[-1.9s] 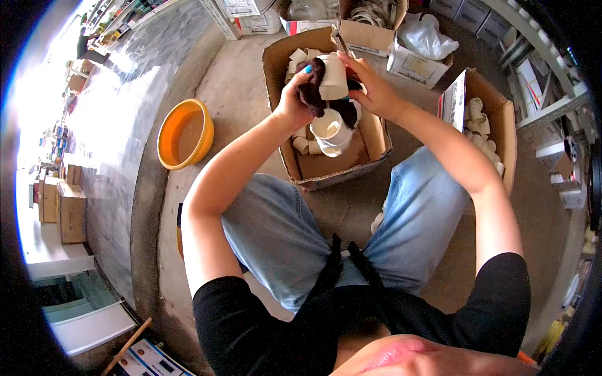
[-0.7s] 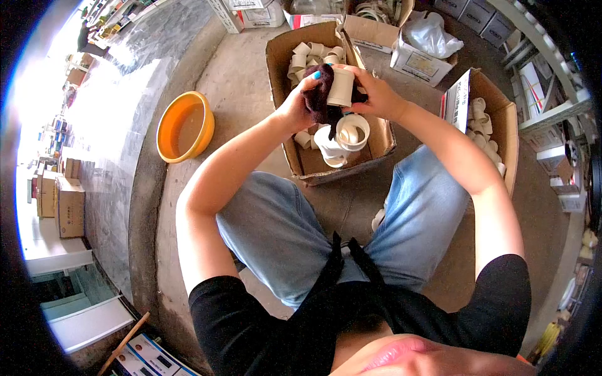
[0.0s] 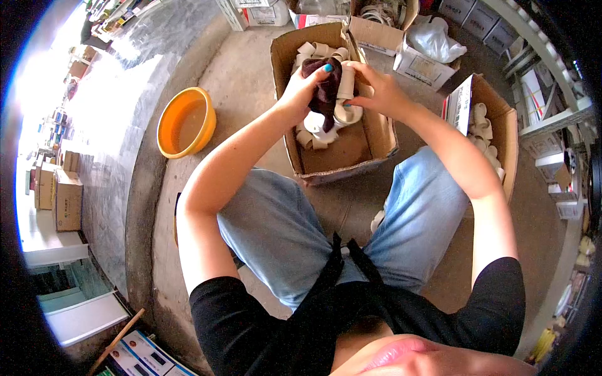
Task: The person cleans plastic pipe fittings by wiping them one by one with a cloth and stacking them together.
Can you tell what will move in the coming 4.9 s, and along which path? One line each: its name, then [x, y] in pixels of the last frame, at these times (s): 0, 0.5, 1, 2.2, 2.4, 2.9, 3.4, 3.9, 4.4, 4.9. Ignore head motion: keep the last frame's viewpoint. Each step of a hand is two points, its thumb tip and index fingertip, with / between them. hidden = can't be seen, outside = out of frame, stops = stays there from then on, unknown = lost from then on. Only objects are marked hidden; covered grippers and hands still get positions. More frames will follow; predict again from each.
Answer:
dark maroon cloth: [323, 86] [323, 92] [315, 88] [318, 86] [326, 89] [333, 94] [316, 86] [332, 108] [325, 89] [328, 96]
strung bunch of white plastic pipe fittings: [340, 105] [345, 111] [340, 102] [346, 101] [345, 106] [350, 115] [344, 106] [347, 124] [349, 106] [343, 114]
left hand: [328, 69]/[332, 68] [323, 72]/[343, 67] [313, 67]/[339, 70] [316, 61]/[338, 60] [333, 70]/[342, 66] [334, 72]/[340, 71] [316, 64]/[339, 65] [345, 93]/[338, 86] [328, 64]/[342, 69] [334, 74]/[339, 73]
right hand: [349, 101]/[347, 63] [346, 106]/[346, 59] [341, 101]/[339, 55] [353, 88]/[350, 51] [353, 95]/[349, 59] [347, 92]/[340, 57] [351, 97]/[348, 60] [351, 115]/[344, 77] [348, 93]/[351, 57] [341, 99]/[339, 62]

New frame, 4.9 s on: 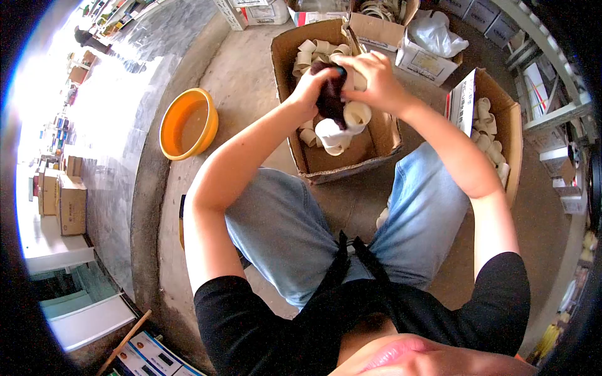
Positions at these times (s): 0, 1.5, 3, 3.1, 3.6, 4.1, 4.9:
dark maroon cloth: [330, 94] [327, 85] [321, 67] [321, 68] [333, 68] [336, 81] [326, 83]
strung bunch of white plastic pipe fittings: [346, 113] [352, 103] [350, 93] [355, 92] [360, 98] stops
left hand: [336, 72]/[341, 71] [333, 57]/[344, 61] [328, 71]/[304, 47] [321, 68]/[299, 49] [343, 77]/[330, 53] [336, 84]/[333, 58] [332, 83]/[335, 65]
right hand: [344, 97]/[341, 60] [349, 88]/[351, 53] [348, 80]/[356, 45] [350, 77]/[359, 45] [355, 79]/[359, 50] [363, 91]/[358, 55] [356, 91]/[357, 58]

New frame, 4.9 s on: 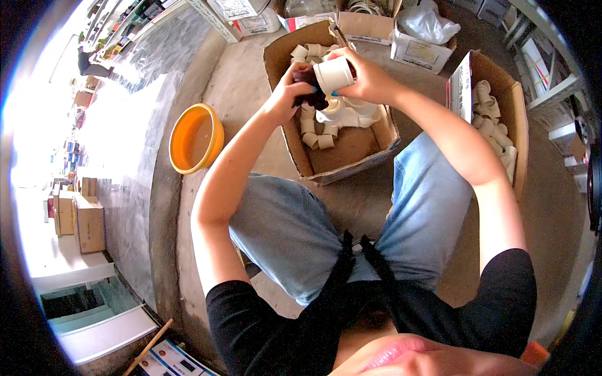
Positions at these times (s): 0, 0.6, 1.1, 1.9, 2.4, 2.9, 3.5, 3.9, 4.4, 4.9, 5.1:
dark maroon cloth: [308, 88] [309, 91] [295, 94] [308, 94] [317, 90] [301, 96] [309, 91] [307, 80] [289, 74] [298, 79] [297, 78]
strung bunch of white plastic pipe fittings: [342, 96] [344, 102] [329, 100] [334, 105] [339, 110] [325, 95] [330, 105] [334, 115] [321, 97] [327, 110] [328, 112]
left hand: [312, 88]/[314, 69] [314, 88]/[312, 68] [301, 94]/[311, 72] [309, 97]/[304, 83] [312, 93]/[311, 79] [297, 56]/[313, 74] [302, 66]/[314, 76] [312, 70]/[309, 74] [285, 54]/[297, 56] [291, 58]/[305, 62] [287, 58]/[298, 64]
right hand: [336, 92]/[332, 59] [339, 95]/[330, 62] [325, 96]/[323, 60] [335, 100]/[334, 66] [332, 73]/[332, 80] [324, 105]/[325, 64] [325, 87]/[339, 68] [330, 67]/[325, 92] [319, 89]/[314, 48] [330, 87]/[328, 56] [325, 78]/[330, 74]

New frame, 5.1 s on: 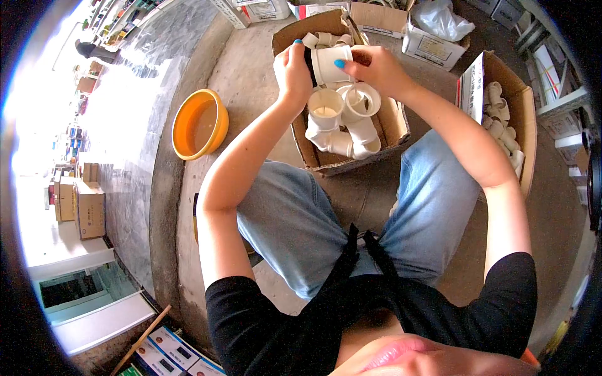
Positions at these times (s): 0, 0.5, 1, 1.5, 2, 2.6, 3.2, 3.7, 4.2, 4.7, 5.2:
dark maroon cloth: [309, 66] [313, 57] [306, 60] [317, 63] [317, 55] [310, 58] [314, 63] [302, 54] [308, 55] [325, 61] [310, 58]
strung bunch of white plastic pipe fittings: [340, 103] [345, 98] [341, 81] [345, 102] [347, 89] [342, 94] [340, 103] [332, 79] [338, 97] [348, 95] [335, 83]
left hand: [299, 44]/[311, 52] [302, 35]/[307, 49] [303, 33]/[319, 39] [308, 43]/[308, 61] [304, 33]/[318, 43] [300, 38]/[317, 43] [308, 43]/[303, 58] [292, 32]/[307, 37] [294, 35]/[310, 51] [317, 43]/[311, 52] [303, 35]/[318, 40]
right hand: [340, 68]/[344, 63] [341, 46]/[334, 57] [348, 67]/[344, 31] [348, 56]/[352, 78] [346, 54]/[342, 26] [347, 67]/[348, 38] [352, 47]/[340, 77] [342, 66]/[341, 23] [345, 70]/[346, 47] [355, 36]/[342, 69] [349, 75]/[344, 27]

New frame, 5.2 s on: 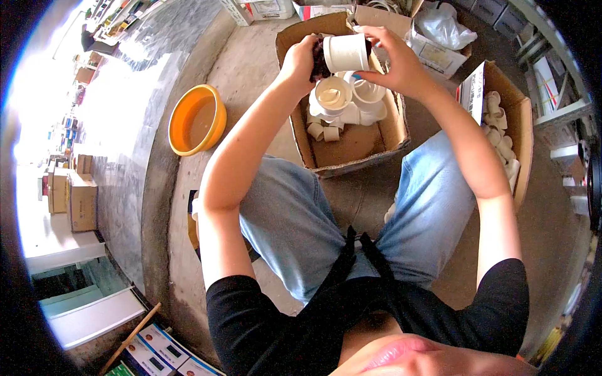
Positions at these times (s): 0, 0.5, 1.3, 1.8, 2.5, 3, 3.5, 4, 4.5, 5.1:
dark maroon cloth: [319, 58] [325, 56] [309, 46] [331, 62] [325, 59] [302, 46] [291, 41] [307, 75] [329, 88] [317, 88]
strung bunch of white plastic pipe fittings: [345, 85] [357, 102] [336, 83] [350, 102] [352, 85] [348, 90] [367, 76] [366, 82] [365, 85] [360, 89]
left hand: [313, 35]/[328, 41] [315, 34]/[319, 54] [297, 23]/[301, 43] [329, 44]/[320, 52] [321, 33]/[323, 48] [271, 28]/[277, 39] [270, 26]/[298, 23] [302, 54]/[316, 49] [334, 74]/[340, 57] [313, 66]/[328, 50]
right hand: [359, 78]/[358, 30] [356, 67]/[358, 63] [349, 76]/[352, 37] [367, 45]/[353, 71] [351, 61]/[352, 58] [368, 50]/[359, 59] [363, 62]/[373, 46] [354, 77]/[367, 46] [357, 85]/[365, 46] [374, 84]/[358, 51]

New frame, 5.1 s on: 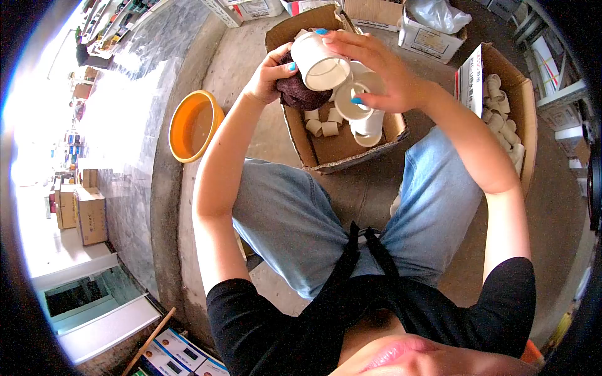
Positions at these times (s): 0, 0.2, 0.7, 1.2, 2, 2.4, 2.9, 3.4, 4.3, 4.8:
dark maroon cloth: [301, 89] [303, 97] [280, 59] [316, 60] [313, 48] [285, 70] [318, 90] [315, 77] [312, 81] [307, 62]
strung bunch of white plastic pipe fittings: [344, 86] [349, 103] [351, 88] [352, 88] [352, 85] [357, 52] [357, 58] [349, 58] [353, 82] [351, 71]
left hand: [294, 67]/[309, 48] [300, 71]/[319, 54] [272, 37]/[282, 34] [318, 47]/[299, 35] [311, 57]/[312, 34] [273, 38]/[288, 51] [316, 56]/[328, 62] [302, 48]/[308, 49] [300, 42]/[312, 50] [292, 53]/[291, 45]
right hand: [359, 79]/[334, 48] [362, 78]/[333, 50] [353, 71]/[345, 33] [347, 73]/[345, 34] [351, 61]/[345, 44] [373, 27]/[368, 18] [368, 32]/[362, 23] [367, 36]/[358, 27] [346, 59]/[344, 37] [350, 49]/[357, 40]

